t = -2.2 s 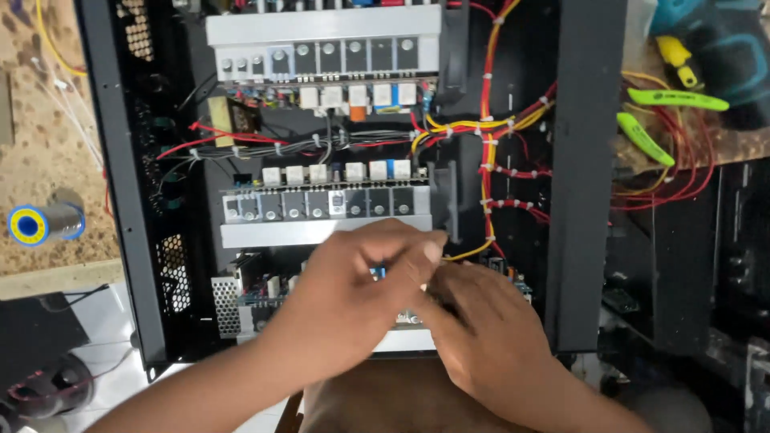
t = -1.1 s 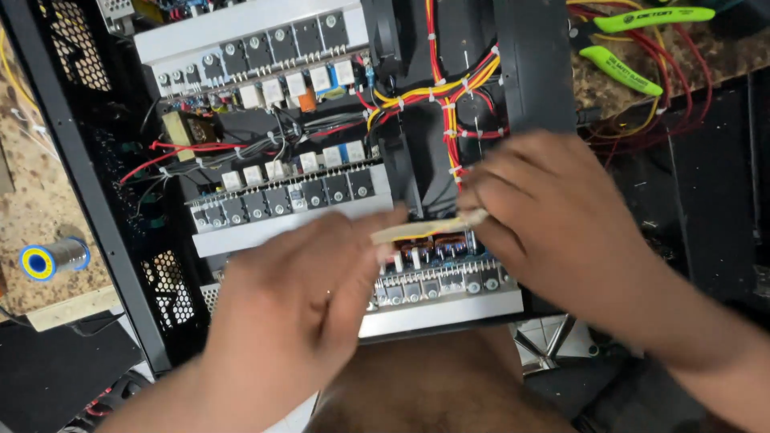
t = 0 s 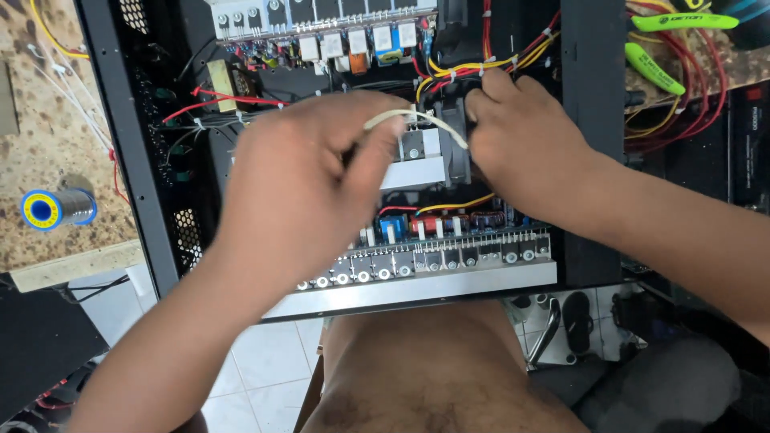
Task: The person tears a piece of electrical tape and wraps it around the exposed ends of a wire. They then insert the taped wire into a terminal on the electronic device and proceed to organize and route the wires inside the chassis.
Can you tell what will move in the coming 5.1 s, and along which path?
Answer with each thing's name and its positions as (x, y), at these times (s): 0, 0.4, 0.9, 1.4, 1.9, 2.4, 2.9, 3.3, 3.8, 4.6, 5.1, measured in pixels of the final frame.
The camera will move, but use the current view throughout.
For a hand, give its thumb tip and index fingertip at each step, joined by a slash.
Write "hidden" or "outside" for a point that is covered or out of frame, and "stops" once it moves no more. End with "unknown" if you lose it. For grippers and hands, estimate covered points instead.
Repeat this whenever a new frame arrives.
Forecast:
thin white and blue wire: (421, 115) (404, 81) (411, 44) (404, 8) outside outside outside (437, 13) (512, 52) (462, 76) (457, 71)
left hand: (390, 122)/(406, 125) (345, 44)/(348, 39) (370, 1)/outside outside outside outside outside outside (378, 44)/(376, 61) (358, 81)/(367, 80) (382, 74)/(381, 61)
right hand: (487, 146)/(499, 155) (494, 122)/(508, 132) (507, 107)/(490, 115) (502, 102)/(490, 106) (493, 102)/(504, 104) outside (491, 35)/outside (490, 52)/(491, 18) (603, 138)/(615, 130) (523, 108)/(536, 118) (507, 93)/(512, 102)

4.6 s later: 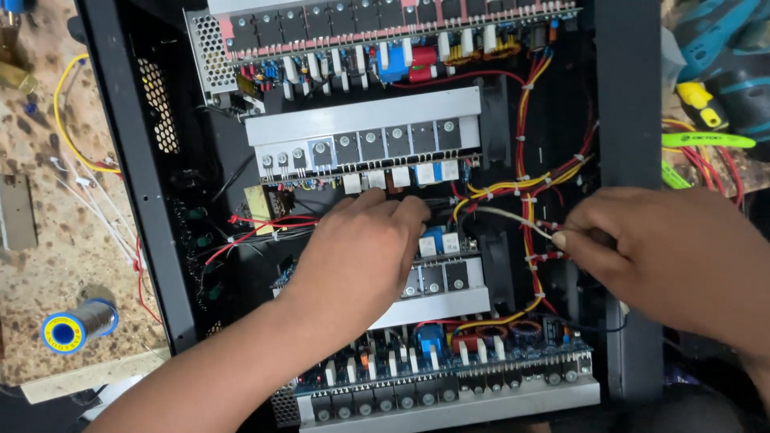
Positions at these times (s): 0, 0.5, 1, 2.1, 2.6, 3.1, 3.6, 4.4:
thin white and blue wire: (508, 215) (503, 212) (508, 207) (505, 212) (491, 215) (484, 231) (502, 226) (488, 217)
left hand: (408, 228)/(415, 222) (439, 236)/(432, 211) (447, 230)/(445, 214) (448, 222)/(423, 226) (433, 233)/(428, 223) (433, 246)/(438, 232) (430, 246)/(444, 212) (449, 234)/(452, 210)
right hand: (566, 242)/(576, 244) (549, 224)/(550, 224) (540, 217)/(548, 221) (558, 223)/(544, 210) (535, 230)/(532, 239) (513, 218)/(488, 224) (493, 213)/(476, 226) (491, 215)/(465, 225)

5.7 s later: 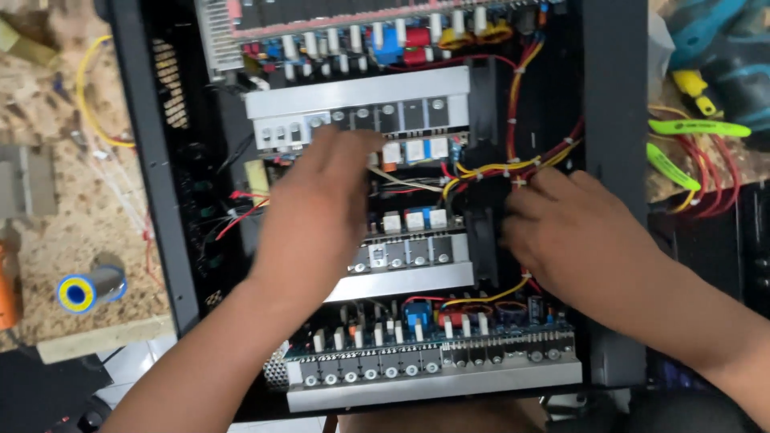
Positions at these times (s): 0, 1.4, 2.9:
thin white and blue wire: (407, 183) (383, 176) (390, 190)
left hand: (333, 185)/(375, 148) (333, 165)/(334, 150) (338, 170)/(329, 174)
right hand: (515, 238)/(524, 245) (517, 225)/(524, 219) (522, 273)/(521, 272)

